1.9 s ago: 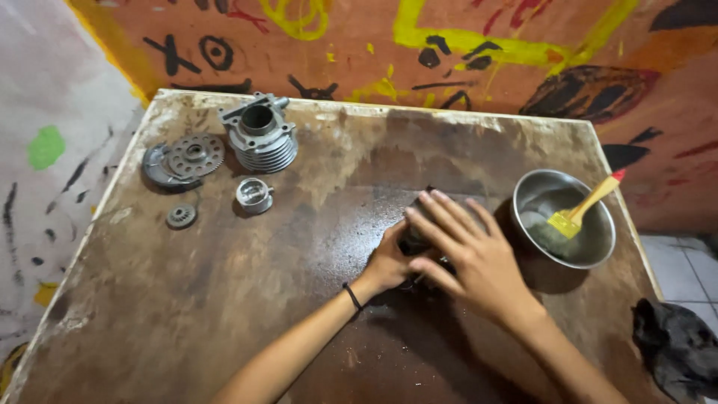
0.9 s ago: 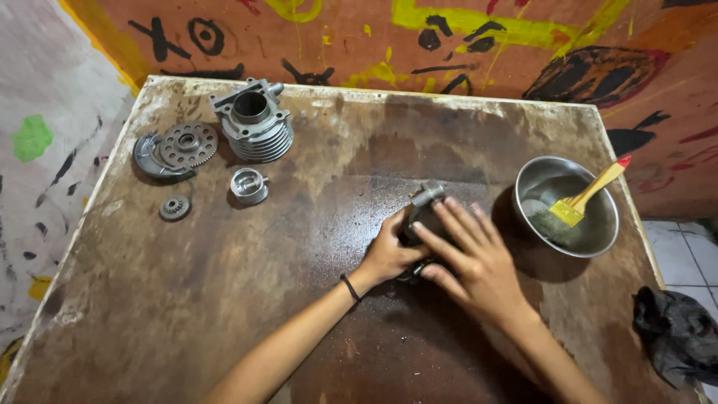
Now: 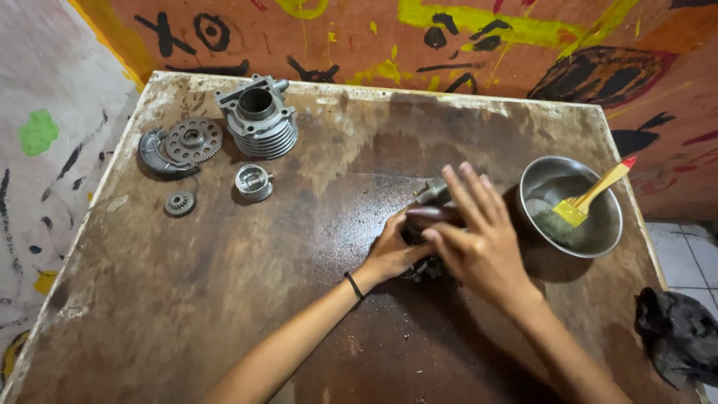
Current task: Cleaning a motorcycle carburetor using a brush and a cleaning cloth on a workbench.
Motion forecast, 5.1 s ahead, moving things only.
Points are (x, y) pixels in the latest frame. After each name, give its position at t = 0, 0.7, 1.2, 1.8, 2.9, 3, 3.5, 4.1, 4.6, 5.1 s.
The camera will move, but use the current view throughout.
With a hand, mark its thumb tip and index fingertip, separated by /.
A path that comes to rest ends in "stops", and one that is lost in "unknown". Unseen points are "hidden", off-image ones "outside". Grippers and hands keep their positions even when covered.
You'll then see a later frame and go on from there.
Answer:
folded dark brown sandpaper: (431, 214) (442, 205) (435, 205) (445, 198) (446, 195) (432, 207) (441, 196) (427, 213) (435, 207) (447, 196)
right hand: (428, 234)/(433, 224) (444, 216)/(435, 209) (433, 226)/(427, 219) (439, 217)/(435, 205) (443, 214)/(440, 203) (426, 228)/(424, 220) (440, 215)/(437, 205) (425, 234)/(423, 225) (433, 229)/(431, 219) (443, 217)/(439, 207)

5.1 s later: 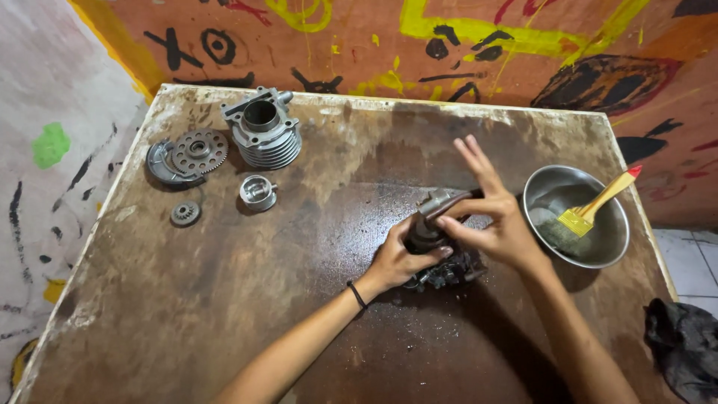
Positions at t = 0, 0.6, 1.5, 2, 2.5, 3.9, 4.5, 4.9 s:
folded dark brown sandpaper: (449, 205) (448, 216) (452, 194) (448, 202) (446, 203) (427, 202) (447, 188) (424, 194)
right hand: (445, 226)/(441, 216) (442, 240)/(442, 234) (451, 228)/(448, 200) (448, 239)/(446, 203) (447, 242)/(442, 198) (426, 247)/(423, 202) (438, 226)/(438, 182) (416, 241)/(420, 199)

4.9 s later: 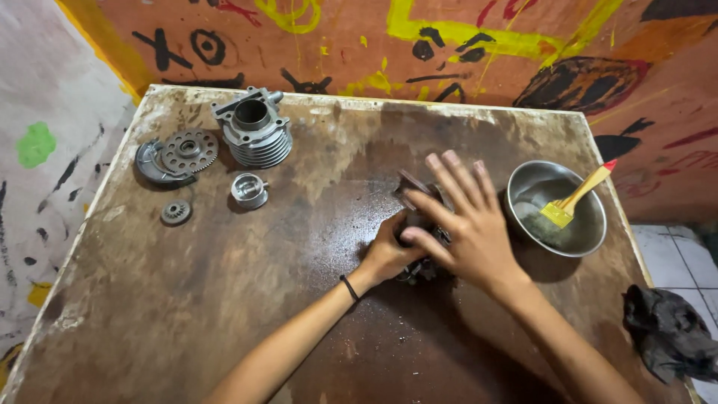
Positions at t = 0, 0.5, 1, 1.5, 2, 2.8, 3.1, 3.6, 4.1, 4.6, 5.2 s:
right hand: (406, 234)/(409, 194) (396, 237)/(404, 195) (396, 239)/(410, 194) (398, 240)/(411, 191) (398, 243)/(410, 193) (399, 249)/(407, 195) (408, 236)/(414, 190) (403, 238)/(406, 194) (395, 241)/(407, 193) (393, 237)/(407, 192) (405, 231)/(413, 190)

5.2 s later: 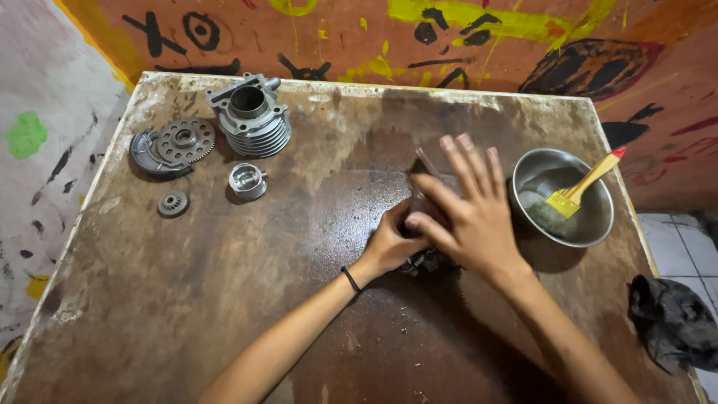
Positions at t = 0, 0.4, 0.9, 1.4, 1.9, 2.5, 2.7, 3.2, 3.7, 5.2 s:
folded dark brown sandpaper: (426, 171) (427, 178) (437, 172) (442, 176) (436, 170) (444, 165) (442, 163) (438, 175) (433, 165) (420, 201)
right hand: (410, 220)/(419, 178) (411, 224)/(420, 181) (408, 227)/(427, 177) (414, 214)/(436, 175) (412, 207)/(430, 170) (412, 185)/(441, 183) (407, 176)/(442, 184) (406, 224)/(435, 173) (420, 206)/(431, 147) (416, 239)/(418, 231)

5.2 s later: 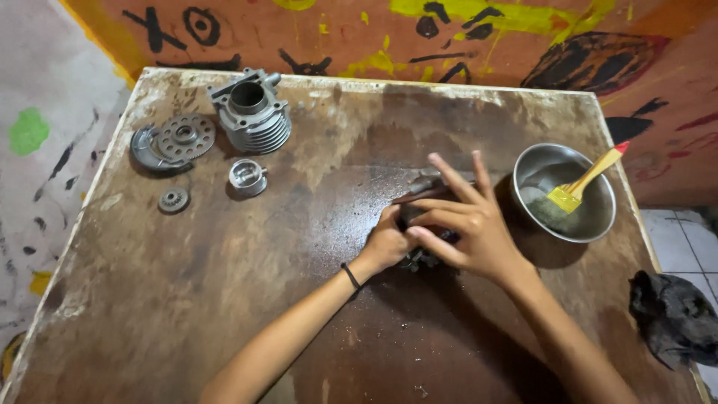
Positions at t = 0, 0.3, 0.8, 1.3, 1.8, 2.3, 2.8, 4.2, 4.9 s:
folded dark brown sandpaper: (418, 195) (422, 197) (426, 195) (409, 200) (427, 195) (421, 200) (422, 198) (432, 170) (422, 187)
left hand: (430, 232)/(433, 209) (437, 234)/(438, 201) (437, 237)/(438, 194) (433, 231)/(436, 202) (438, 236)/(437, 194) (435, 238)/(435, 194) (437, 237)/(436, 194) (440, 235)/(435, 199) (430, 233)/(429, 206)
right hand: (415, 234)/(417, 225) (411, 220)/(420, 218) (418, 218)/(435, 218) (404, 232)/(431, 227) (424, 212)/(447, 212) (416, 220)/(438, 217) (415, 217)/(426, 170) (437, 200)/(436, 180) (432, 253)/(425, 202)

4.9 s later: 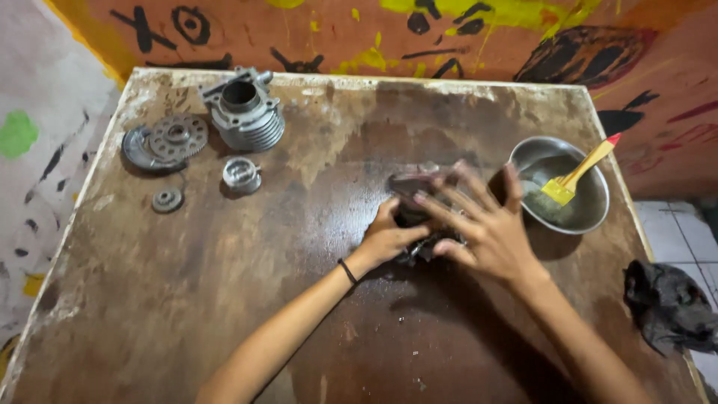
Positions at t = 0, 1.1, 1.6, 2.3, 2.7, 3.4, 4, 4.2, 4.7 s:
metal carburetor with intake pipe: (418, 220) (429, 226) (440, 212) (421, 235) (418, 232) (418, 229) (419, 238) (418, 230) (412, 231)
folded dark brown sandpaper: (418, 183) (448, 200) (484, 189) (407, 215) (415, 210) (428, 207) (440, 205) (423, 205) (414, 212)
left hand: (427, 229)/(426, 202) (426, 239)/(425, 196) (457, 217)/(456, 201) (438, 238)/(434, 226) (433, 237)/(429, 218) (432, 240)/(428, 223) (435, 250)/(430, 234) (424, 240)/(418, 220) (424, 243)/(430, 209)
right hand: (429, 248)/(422, 198) (436, 234)/(448, 213) (499, 213)/(501, 206) (447, 242)/(430, 219) (460, 234)/(435, 210) (445, 235)/(432, 206) (433, 254)/(441, 212) (429, 232)/(429, 213) (434, 232)/(424, 207)

